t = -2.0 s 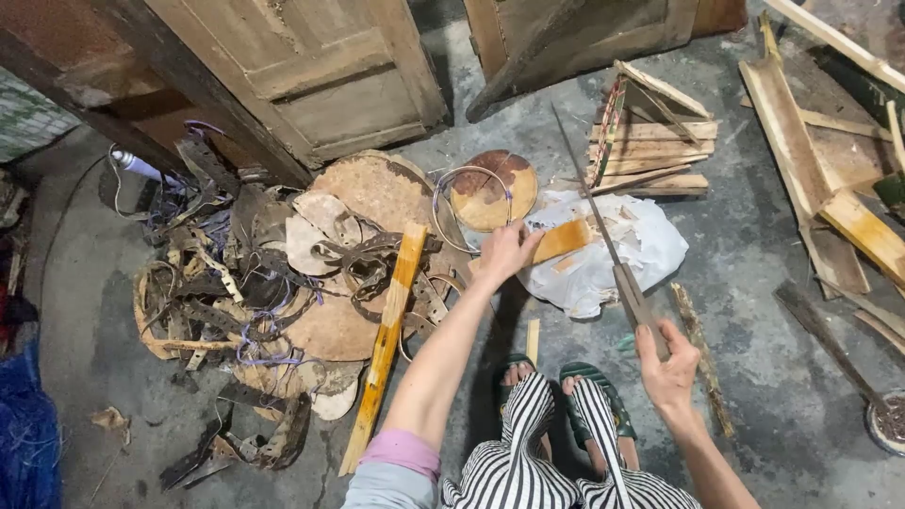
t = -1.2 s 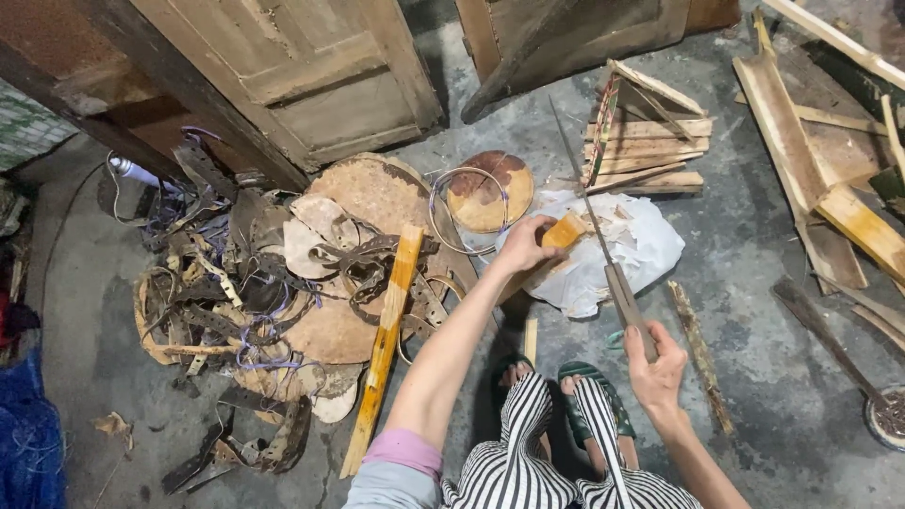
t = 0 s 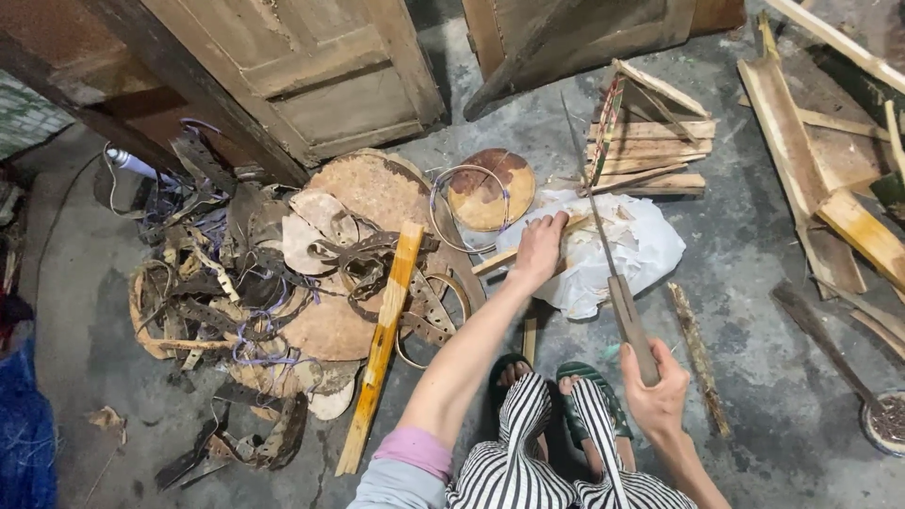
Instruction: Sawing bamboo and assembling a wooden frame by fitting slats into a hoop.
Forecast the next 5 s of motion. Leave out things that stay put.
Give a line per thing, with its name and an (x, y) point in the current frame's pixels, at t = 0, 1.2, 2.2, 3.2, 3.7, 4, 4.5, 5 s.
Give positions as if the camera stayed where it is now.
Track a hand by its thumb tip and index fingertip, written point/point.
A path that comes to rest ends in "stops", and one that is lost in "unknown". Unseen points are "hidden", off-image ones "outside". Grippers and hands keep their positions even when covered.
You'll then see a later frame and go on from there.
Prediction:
hand saw with wooden handle: (609, 259) (603, 271) (603, 272) (598, 274) (598, 274) (605, 274) (617, 279) (639, 287)
short wide yellow bamboo slat: (532, 245) (530, 250) (530, 254) (531, 256) (531, 257) (531, 257) (535, 273) (530, 257)
left hand: (547, 236)/(566, 219) (549, 239)/(562, 226) (550, 250)/(564, 236) (548, 246)/(559, 238) (549, 249)/(562, 238) (551, 253)/(566, 237) (565, 275)/(577, 238) (557, 258)/(540, 208)
right hand: (625, 349)/(625, 349) (627, 369)/(632, 377) (623, 365)/(625, 373) (617, 362)/(619, 363) (616, 360)/(620, 371) (631, 364)/(629, 369) (643, 376)/(644, 389) (669, 404)/(665, 412)

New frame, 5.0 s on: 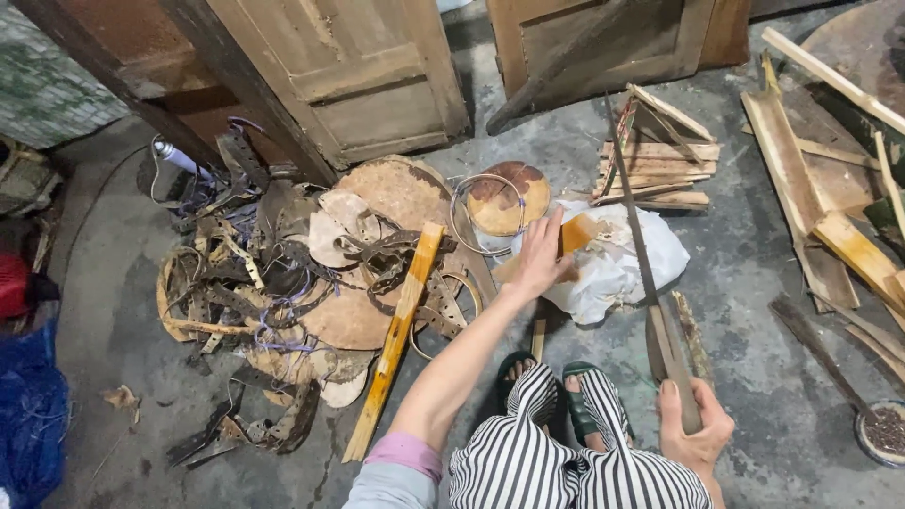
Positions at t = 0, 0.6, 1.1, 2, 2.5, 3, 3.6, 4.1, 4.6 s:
hand saw with wooden handle: (646, 276) (626, 283) (629, 291) (617, 270) (618, 242) (607, 268) (609, 259) (617, 242) (624, 283)
short wide yellow bamboo slat: (547, 252) (530, 248) (531, 233) (531, 241) (543, 246) (512, 230) (524, 227) (541, 252) (530, 244)
left hand: (572, 254)/(559, 207) (558, 248)/(562, 227) (577, 236)/(565, 209) (557, 234)/(561, 220) (573, 247)/(581, 232) (535, 221)/(546, 208) (546, 220)/(558, 209) (582, 258)/(584, 235) (545, 233)/(559, 223)
right hand: (671, 380)/(667, 390) (657, 408)/(666, 413) (658, 410)/(666, 410) (655, 396)/(657, 396) (640, 333)/(645, 346) (641, 378)/(643, 381) (645, 378)/(650, 388) (640, 316)/(635, 330) (669, 408)/(671, 419)

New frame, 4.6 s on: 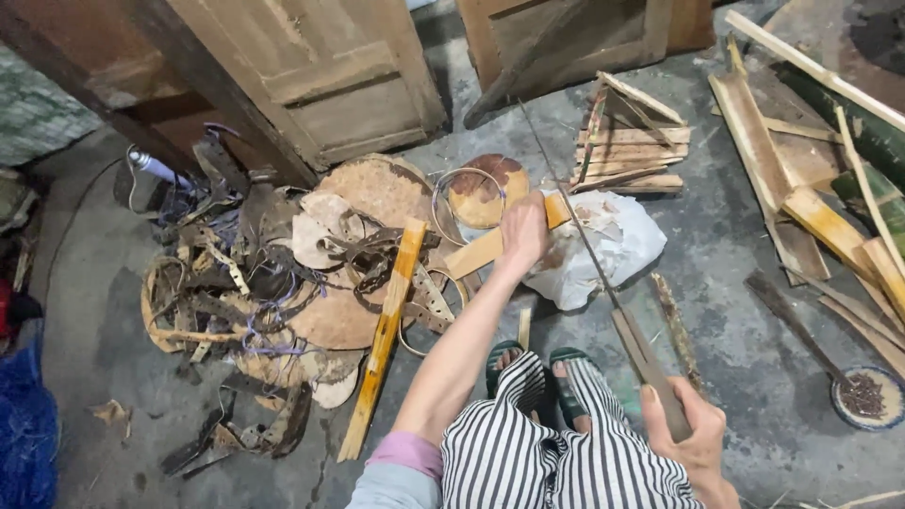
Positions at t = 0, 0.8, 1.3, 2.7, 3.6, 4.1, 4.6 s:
hand saw with wooden handle: (598, 269) (600, 240) (599, 265) (613, 229) (663, 253) (671, 257) (671, 257)
short wide yellow bamboo slat: (508, 238) (524, 239) (512, 241) (521, 244) (535, 247) (517, 269) (520, 269)
left hand: (522, 226)/(534, 215) (549, 239)/(558, 224) (530, 222)/(545, 228) (552, 240)/(551, 219) (555, 259)/(540, 233) (531, 283)/(522, 256) (533, 290)/(525, 253)
right hand: (647, 387)/(651, 398) (627, 331)/(630, 340) (644, 383)/(655, 395) (648, 316)/(648, 327) (641, 356)/(653, 333) (851, 420)/(868, 409) outside

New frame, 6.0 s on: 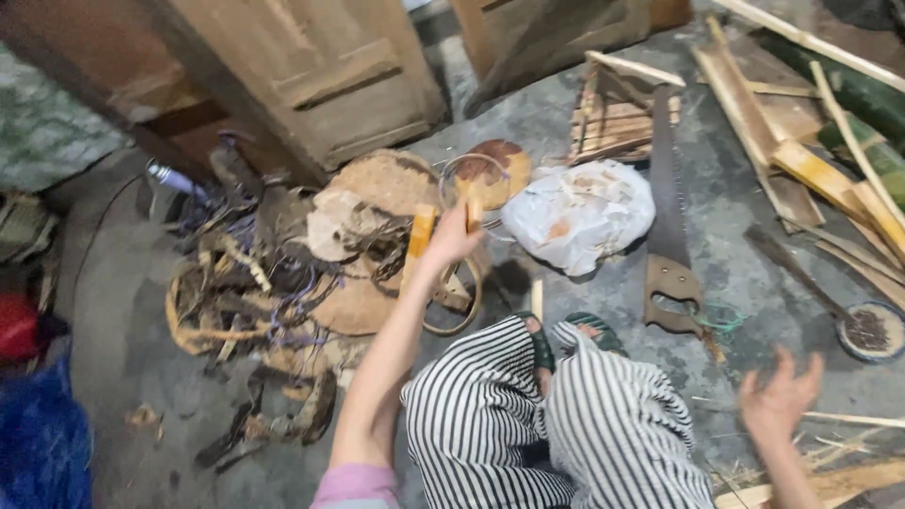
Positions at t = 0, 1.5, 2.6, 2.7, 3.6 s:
short wide yellow bamboo slat: (471, 226) (459, 184) (614, 236) (683, 272) (765, 351)
left hand: (483, 232)/(472, 188) (470, 205)/(475, 192) (579, 192)/(526, 179) (531, 189)/(499, 176) (411, 203)/(404, 188)
right hand: (753, 370)/(779, 342) (802, 435)/(865, 425) (648, 294)/(649, 255) (700, 331)/(707, 300) (749, 398)/(752, 379)

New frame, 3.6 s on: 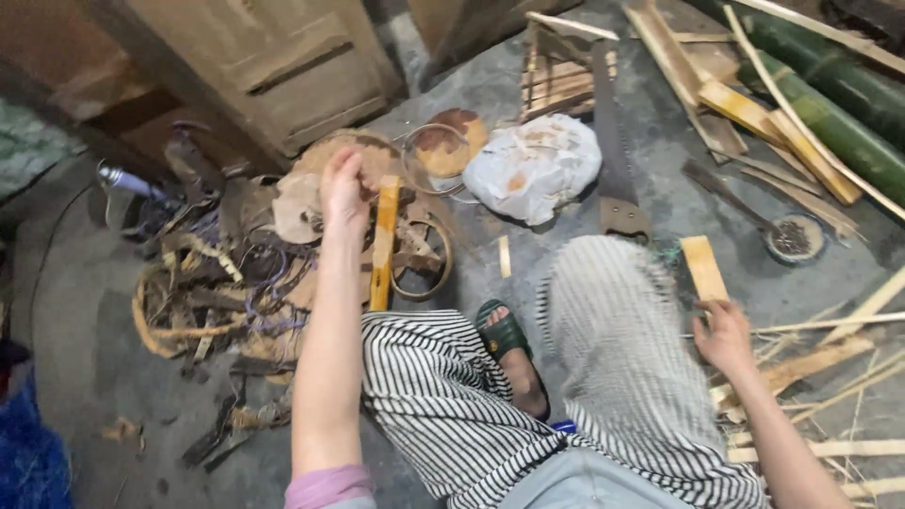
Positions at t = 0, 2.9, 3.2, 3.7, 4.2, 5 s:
long thin pale bamboo strip: (820, 324) (675, 284) (656, 282) (595, 183) (389, 128) (349, 208)
hammer with dark wooden handle: hidden (789, 245) (771, 233) hidden hidden (813, 253)
left hand: (361, 159)/(354, 147) (413, 179)/(418, 173) (573, 221)/(599, 201) (589, 170)/(597, 178) (395, 278)/(404, 289) (360, 291)/(336, 302)
right hand: (694, 320)/(695, 303) (753, 232)/(762, 231) (732, 253)/(727, 261) unknown

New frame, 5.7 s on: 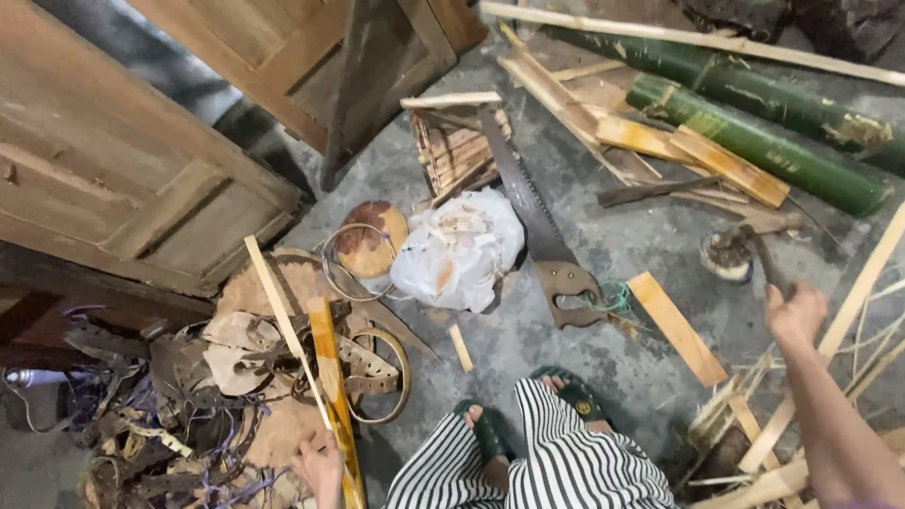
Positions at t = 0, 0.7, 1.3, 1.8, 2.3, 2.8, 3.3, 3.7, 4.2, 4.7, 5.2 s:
hand saw with wooden handle: (542, 229) (542, 229) (542, 229) (542, 229) (542, 229) (531, 208) (574, 174) (635, 47) hidden hidden hidden
hammer with dark wooden handle: (766, 257) (822, 249) hidden hidden hidden hidden hidden hidden hidden hidden hidden
hoop frame with wooden slats: (454, 151) (454, 151) (454, 151) (454, 151) (454, 151) (454, 151) (454, 151) (454, 151) (454, 151) (458, 134) (418, 116)
left hand: (328, 426)/(311, 428) (330, 423)/(317, 426) (376, 322)/(360, 306) (465, 264)/(436, 227) (460, 259)/(433, 222) (464, 263)/(434, 226) stops
right hand: (773, 276)/(791, 281) (762, 282)/(791, 275) (636, 225)/(645, 205) (453, 241)/(441, 204) (435, 139)/(442, 125) (501, 175)/(542, 151) (539, 141)/(562, 120) (611, 47)/outside (538, 67)/(483, 71) (422, 157)/(431, 142) (416, 94)/(406, 98)

